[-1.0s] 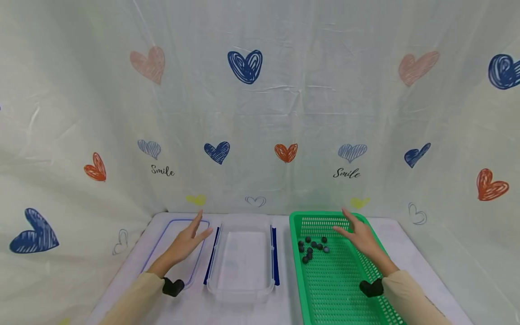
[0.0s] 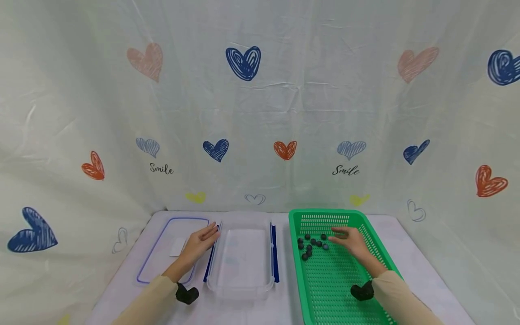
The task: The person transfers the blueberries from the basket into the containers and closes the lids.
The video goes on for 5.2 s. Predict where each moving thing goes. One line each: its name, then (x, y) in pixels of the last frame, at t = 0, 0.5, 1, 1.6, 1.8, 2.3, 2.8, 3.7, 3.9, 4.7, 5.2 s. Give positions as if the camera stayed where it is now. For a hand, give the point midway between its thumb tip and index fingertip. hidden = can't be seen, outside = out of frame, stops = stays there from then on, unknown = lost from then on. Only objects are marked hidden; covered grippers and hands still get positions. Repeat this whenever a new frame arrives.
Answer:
blueberry: (326, 247) (326, 247) (326, 247) (326, 246) (326, 246) (328, 241) (329, 234) (317, 228) (314, 228) (300, 223) (283, 220)
right hand: (330, 235) (327, 243) (325, 247) (324, 248) (325, 247) (327, 243) (328, 235) (315, 230) (312, 230) (298, 225) (282, 222)

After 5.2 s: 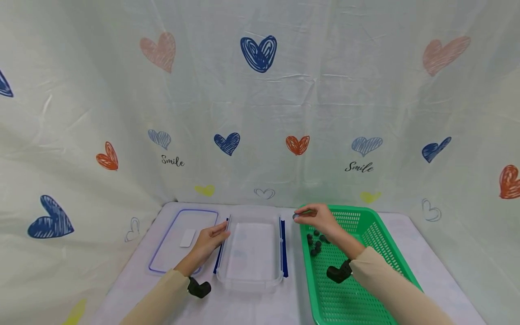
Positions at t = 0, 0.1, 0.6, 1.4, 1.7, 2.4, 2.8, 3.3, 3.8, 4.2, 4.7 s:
blueberry: (295, 217) (292, 216) (280, 219) (268, 225) (265, 228) (248, 240) stops
right hand: (293, 218) (290, 218) (278, 220) (267, 228) (263, 230) (265, 226) (276, 221) (292, 220) (309, 222) (318, 225) (328, 226)

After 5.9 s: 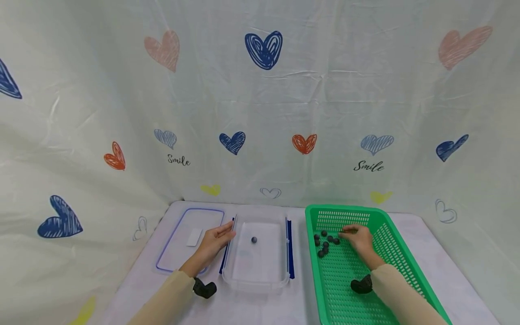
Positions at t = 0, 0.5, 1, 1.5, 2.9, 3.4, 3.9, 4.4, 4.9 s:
blueberry: (340, 234) (340, 234) (340, 233) (344, 229) (349, 219) (340, 214) (328, 213) (310, 213) (293, 216)
right hand: (341, 234) (341, 236) (341, 234) (345, 231) (349, 220) (340, 216) (327, 215) (308, 216) (291, 218)

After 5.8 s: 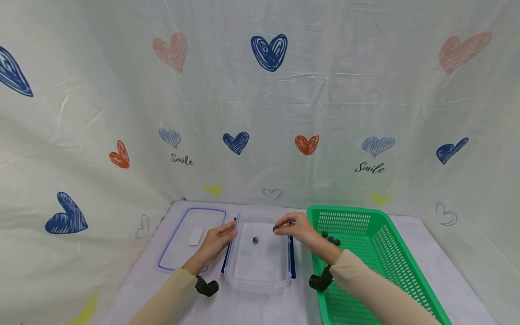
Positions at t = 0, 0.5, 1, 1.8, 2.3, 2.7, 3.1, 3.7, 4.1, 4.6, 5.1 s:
blueberry: (275, 228) (271, 234) (266, 241) (281, 265) stops
right hand: (273, 231) (269, 236) (267, 238) (286, 225) (304, 223) (318, 223) (327, 228) (337, 233) (340, 238) (337, 243) (337, 244)

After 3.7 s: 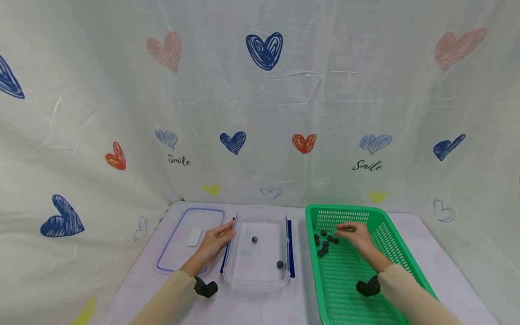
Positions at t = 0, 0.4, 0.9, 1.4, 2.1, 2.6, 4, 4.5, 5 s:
blueberry: (336, 240) (336, 240) (336, 240) (336, 240) (339, 236) (342, 232) (333, 222) (323, 217) (310, 213)
right hand: (335, 232) (339, 236) (336, 241) (335, 243) (338, 238) (341, 234) (332, 224) (322, 220) (307, 215)

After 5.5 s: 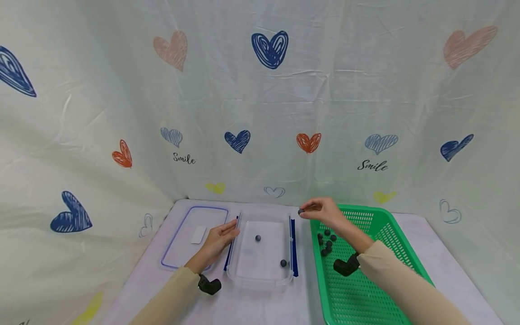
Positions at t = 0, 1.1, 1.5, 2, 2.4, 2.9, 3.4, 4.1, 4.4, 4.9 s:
blueberry: (301, 212) (279, 221) (277, 226) (275, 230) (266, 248) stops
right hand: (299, 213) (277, 223) (275, 228) (273, 231) (276, 227) (290, 219) (306, 218) (325, 223) (332, 226) (334, 233)

